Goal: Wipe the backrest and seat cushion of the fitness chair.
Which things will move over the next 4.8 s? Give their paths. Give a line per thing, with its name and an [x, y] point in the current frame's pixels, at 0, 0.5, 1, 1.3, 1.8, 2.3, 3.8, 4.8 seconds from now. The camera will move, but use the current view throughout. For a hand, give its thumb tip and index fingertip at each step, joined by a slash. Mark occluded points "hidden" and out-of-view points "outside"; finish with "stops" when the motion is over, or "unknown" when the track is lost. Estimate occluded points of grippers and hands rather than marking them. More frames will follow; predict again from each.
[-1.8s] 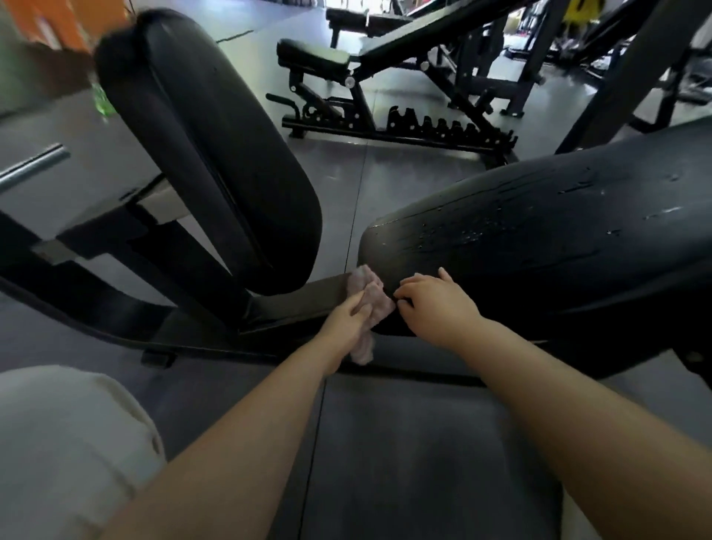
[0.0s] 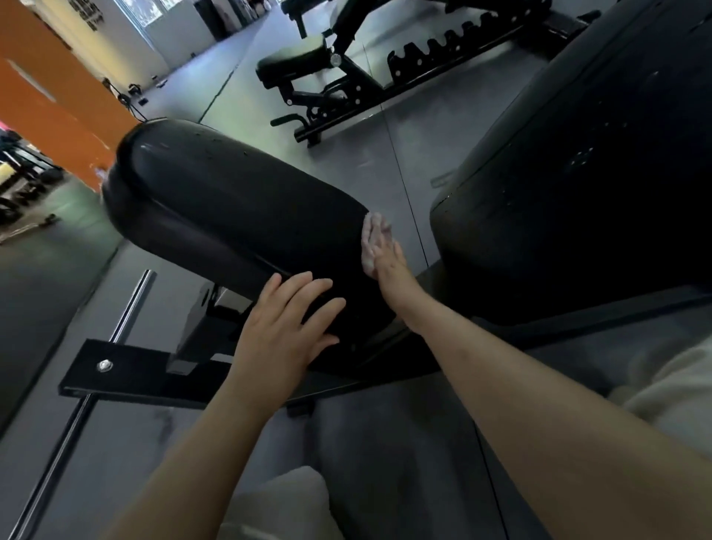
pinkish-gray cleaning cloth: hidden [373, 229] [388, 279] [383, 289] [384, 297] [331, 294] [117, 157] [150, 202]
left hand: [336, 329]/[335, 293] [327, 340]/[335, 294] [326, 342]/[333, 292] [327, 344]/[335, 293] [320, 341]/[331, 283] [244, 319]/[206, 251] [147, 292]/[68, 243] [160, 212]/[93, 211]

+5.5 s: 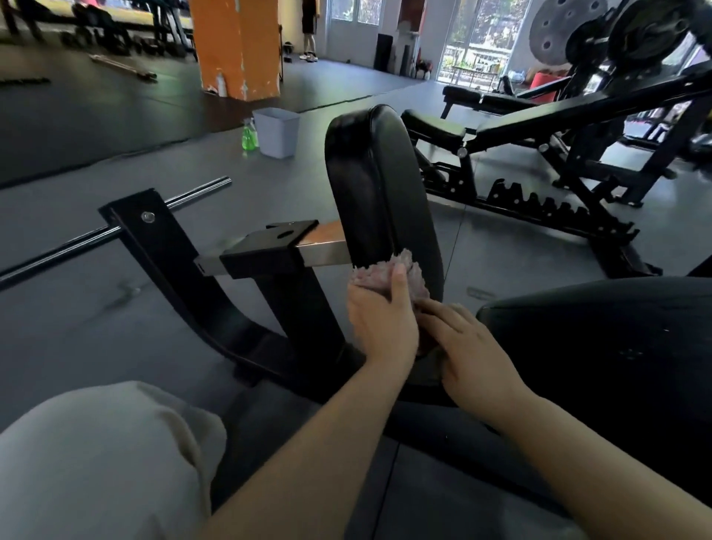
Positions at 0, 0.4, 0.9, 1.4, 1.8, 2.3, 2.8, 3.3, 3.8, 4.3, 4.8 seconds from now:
pinkish-gray cleaning cloth: [393, 281] [392, 311] [397, 334] [382, 342] [366, 232] [385, 141] [381, 147] [363, 154] [393, 147] [372, 157] [358, 156]
left hand: [398, 264]/[375, 268] [411, 304]/[368, 276] [434, 338]/[355, 305] [396, 329]/[384, 327] [383, 244]/[335, 185] [409, 132]/[411, 111] [396, 148]/[406, 93] [377, 166]/[411, 122] [397, 110]/[425, 102] [366, 169]/[412, 137] [344, 179]/[397, 133]
right hand: [445, 351]/[408, 314] [443, 347]/[420, 314] [449, 367]/[423, 343] [447, 352]/[430, 320] [436, 304]/[430, 255] [383, 210]/[392, 189] [341, 232]/[384, 215] [340, 209]/[379, 200] [343, 207]/[389, 184] [308, 211]/[374, 176] [299, 199]/[347, 178]

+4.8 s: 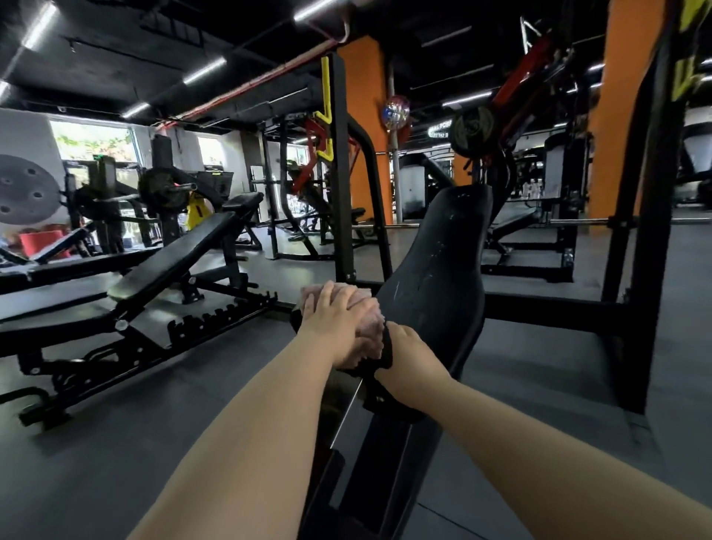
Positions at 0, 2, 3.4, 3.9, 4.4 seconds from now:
pinkish-gray cleaning cloth: [356, 321] [335, 316] [309, 315] [314, 322] [310, 343]
left hand: [374, 335]/[375, 291] [331, 321]/[348, 287] [298, 331]/[326, 281] [312, 293]/[338, 282] [316, 310]/[328, 326]
right hand: [377, 369]/[380, 332] [337, 343]/[343, 294] [281, 329]/[316, 300] [293, 305]/[307, 303] [279, 327]/[311, 290]

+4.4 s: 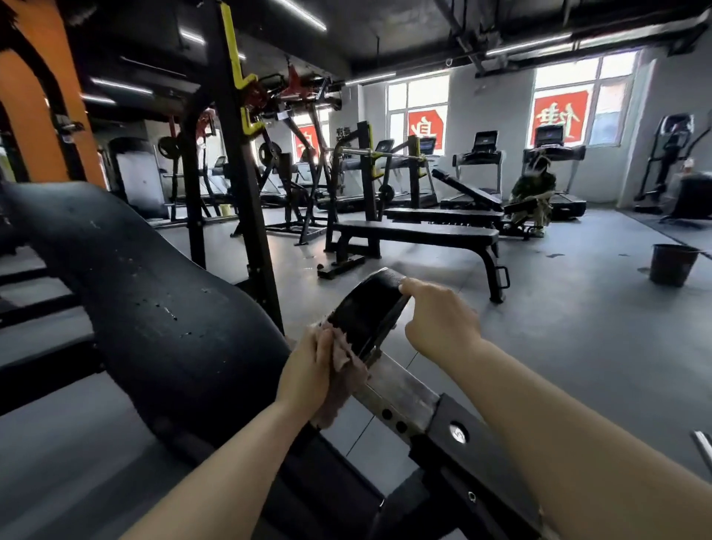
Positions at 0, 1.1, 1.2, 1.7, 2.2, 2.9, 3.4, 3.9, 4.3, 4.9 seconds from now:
pinkish-gray cleaning cloth: [342, 371] [324, 370] [344, 343] [331, 365] [372, 306] [357, 302] [375, 297] [394, 296] [327, 329] [343, 342]
left hand: [325, 327]/[333, 340] [321, 348]/[327, 323] [343, 317]/[347, 294] [341, 376]/[326, 318] [401, 309]/[385, 282] [334, 366]/[335, 307] [317, 363]/[328, 309] [308, 375]/[322, 322] [308, 380]/[323, 336] [279, 400]/[299, 358]
right hand: [430, 313]/[393, 272] [400, 352]/[400, 281] [397, 352]/[400, 281] [405, 363]/[394, 289] [429, 358]/[430, 300] [357, 299]/[404, 283] [370, 273]/[403, 275] [395, 260]/[410, 265] [318, 332]/[366, 318] [335, 335]/[382, 333]

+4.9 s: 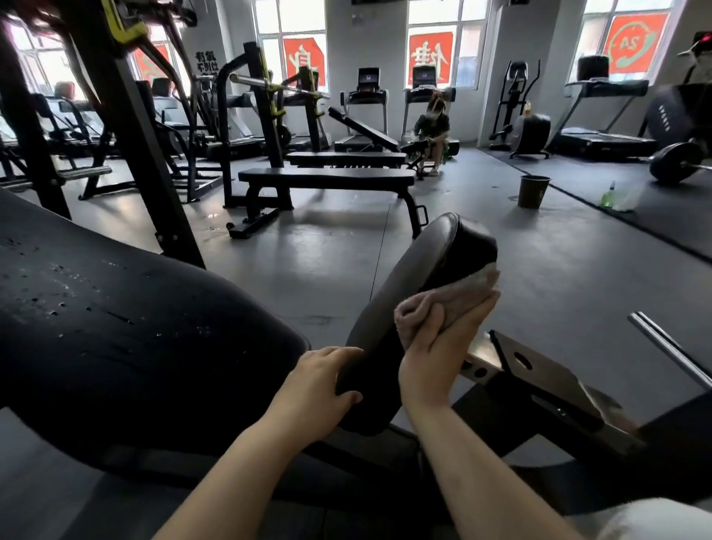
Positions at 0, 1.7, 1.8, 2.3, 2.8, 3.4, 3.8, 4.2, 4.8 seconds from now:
pinkish-gray cleaning cloth: [445, 305] [408, 346] [397, 356] [367, 384] [397, 364] [392, 364] [373, 379] [338, 437] [343, 404]
left hand: [362, 387]/[366, 334] [324, 451]/[348, 389] [321, 450]/[343, 391] [259, 461]/[268, 438] [334, 419]/[344, 359] [323, 423]/[334, 381] [311, 412]/[313, 384] [320, 390]/[323, 387] [346, 398]/[347, 387]
right hand: [435, 300]/[496, 287] [394, 369]/[376, 326] [385, 397]/[367, 348] [338, 417]/[320, 395] [417, 375]/[373, 388] [409, 385]/[361, 394] [362, 429]/[345, 417] [331, 416]/[339, 409] [357, 431]/[347, 412]

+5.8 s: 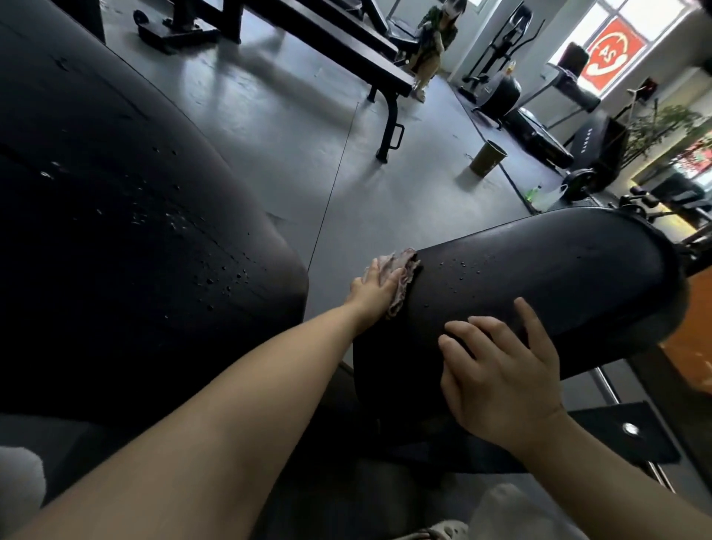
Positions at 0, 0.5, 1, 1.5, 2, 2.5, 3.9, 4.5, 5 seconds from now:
pinkish-gray cleaning cloth: [397, 276] [378, 319] [393, 377] [593, 315] [644, 268] [592, 255] [509, 265] [456, 255] [380, 285]
left hand: [397, 270]/[373, 260] [381, 318]/[356, 300] [431, 366]/[374, 338] [648, 367]/[596, 268] [635, 347]/[635, 211] [531, 404]/[558, 287] [398, 411]/[431, 311] [396, 407]/[368, 323] [394, 405]/[337, 301]
right hand: [451, 349]/[452, 341] [454, 344]/[459, 348] [467, 351]/[466, 335] outside/[676, 266] [709, 292]/[681, 241] [544, 253]/[581, 216] [484, 288]/[473, 242] [427, 271]/[430, 233] [340, 330]/[345, 291]

